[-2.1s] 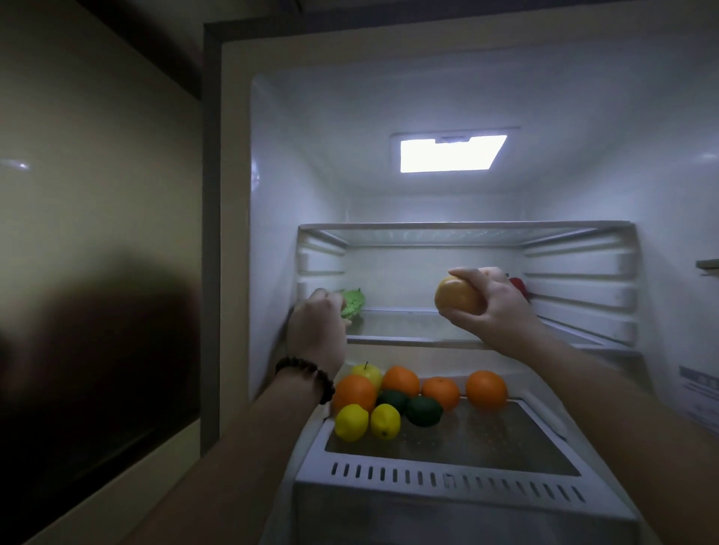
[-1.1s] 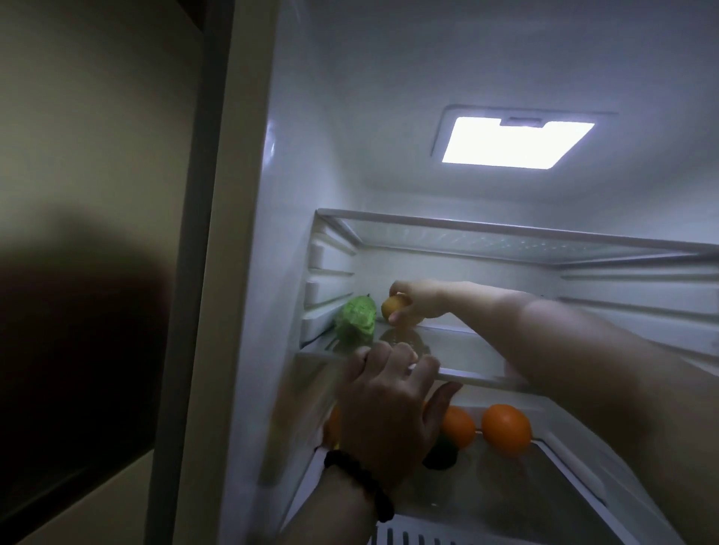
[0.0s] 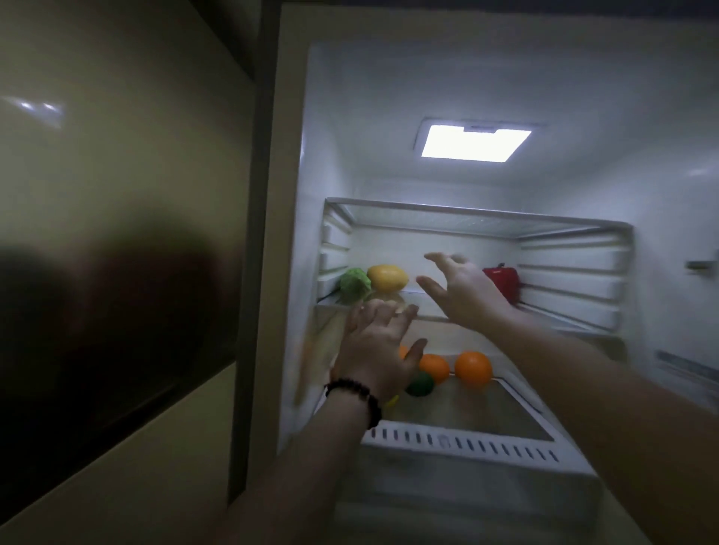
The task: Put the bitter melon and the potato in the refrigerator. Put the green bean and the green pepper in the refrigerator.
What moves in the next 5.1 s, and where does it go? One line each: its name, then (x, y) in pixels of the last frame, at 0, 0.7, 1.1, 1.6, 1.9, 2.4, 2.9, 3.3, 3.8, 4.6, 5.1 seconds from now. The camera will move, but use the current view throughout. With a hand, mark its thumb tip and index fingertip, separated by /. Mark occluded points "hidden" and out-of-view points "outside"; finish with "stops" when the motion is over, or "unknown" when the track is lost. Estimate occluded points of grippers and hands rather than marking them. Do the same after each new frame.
left hand: (423, 336)/(413, 301) outside unknown
right hand: (419, 274)/(426, 250) outside unknown

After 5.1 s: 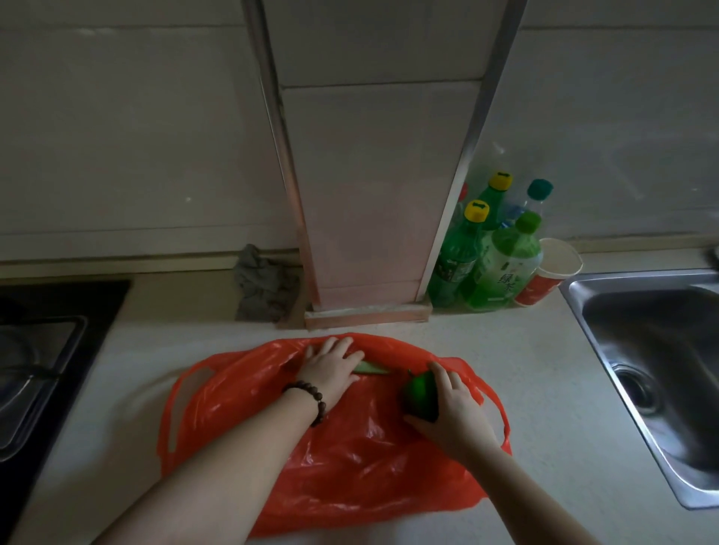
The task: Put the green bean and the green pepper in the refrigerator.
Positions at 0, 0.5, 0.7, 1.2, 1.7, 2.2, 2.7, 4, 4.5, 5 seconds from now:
long green bean pod: (362, 366) (365, 339) (352, 306) (68, 340) hidden hidden hidden hidden hidden hidden
green bell pepper: (421, 396) (413, 392) (406, 373) (202, 393) hidden hidden hidden hidden hidden hidden
left hand: (355, 369)/(362, 348) (356, 349)/(362, 330) (352, 320)/(353, 300) (52, 385)/(31, 362) unknown
right hand: (404, 408)/(432, 351) (399, 408)/(426, 352) (388, 394)/(416, 330) (173, 430)/(202, 328) unknown

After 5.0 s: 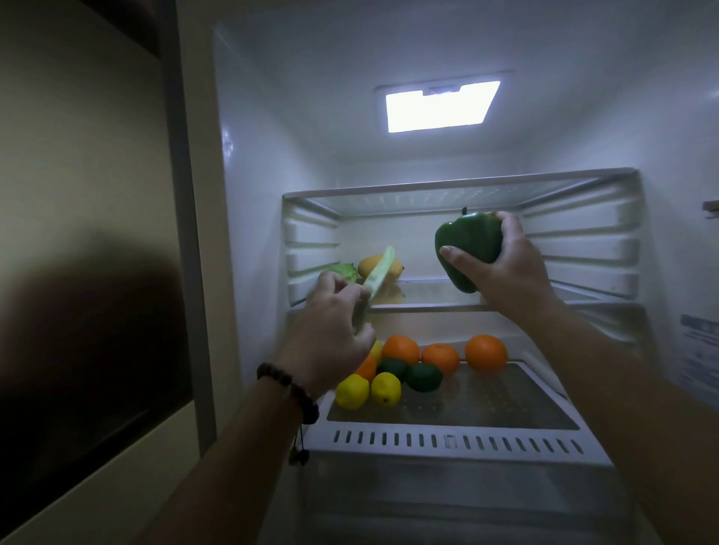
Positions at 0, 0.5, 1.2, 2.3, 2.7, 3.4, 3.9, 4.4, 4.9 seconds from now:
long green bean pod: (374, 281) (369, 293) (374, 267) (358, 288) stops
green bell pepper: (469, 247) (467, 253) (491, 245) (465, 253) (462, 257) (440, 265) stops
left hand: (373, 321)/(372, 290) (347, 340)/(359, 305) (383, 280)/(382, 279) (452, 316)/(434, 297) (447, 319)/(431, 303) (448, 326)/(433, 302) (444, 340)/(423, 289) outside unknown
right hand: (445, 247)/(479, 212) (443, 253)/(479, 213) (468, 242)/(500, 209) (448, 252)/(469, 233) (452, 255)/(471, 241) (442, 247)/(458, 231) (510, 336)/(519, 298) unknown

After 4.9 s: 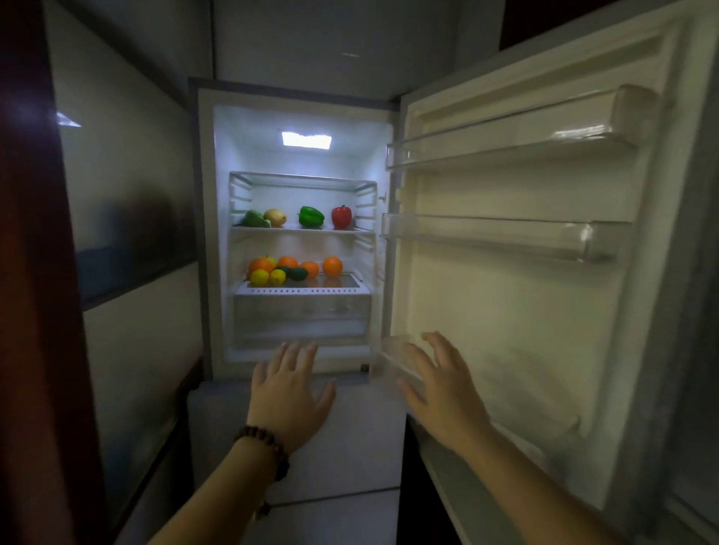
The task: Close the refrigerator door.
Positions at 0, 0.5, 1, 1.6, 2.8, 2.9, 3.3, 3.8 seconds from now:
upper refrigerator door: (522, 258) (518, 259) (486, 277) (380, 268) (295, 253) (293, 255) (274, 242) (296, 238)
left hand: (334, 372)/(313, 331) (329, 423)/(309, 374) (310, 436)/(290, 386) (242, 422)/(225, 374) (177, 390)/(155, 355) (188, 382)/(164, 348) (192, 374)/(171, 348) (213, 374)/(193, 345)
right hand: (405, 378)/(406, 348) (487, 480)/(505, 441) (427, 491)/(447, 433) (381, 421)/(365, 367) (157, 356)/(159, 318) (164, 345)/(167, 313) (188, 325)/(196, 307) (190, 328)/(188, 307)

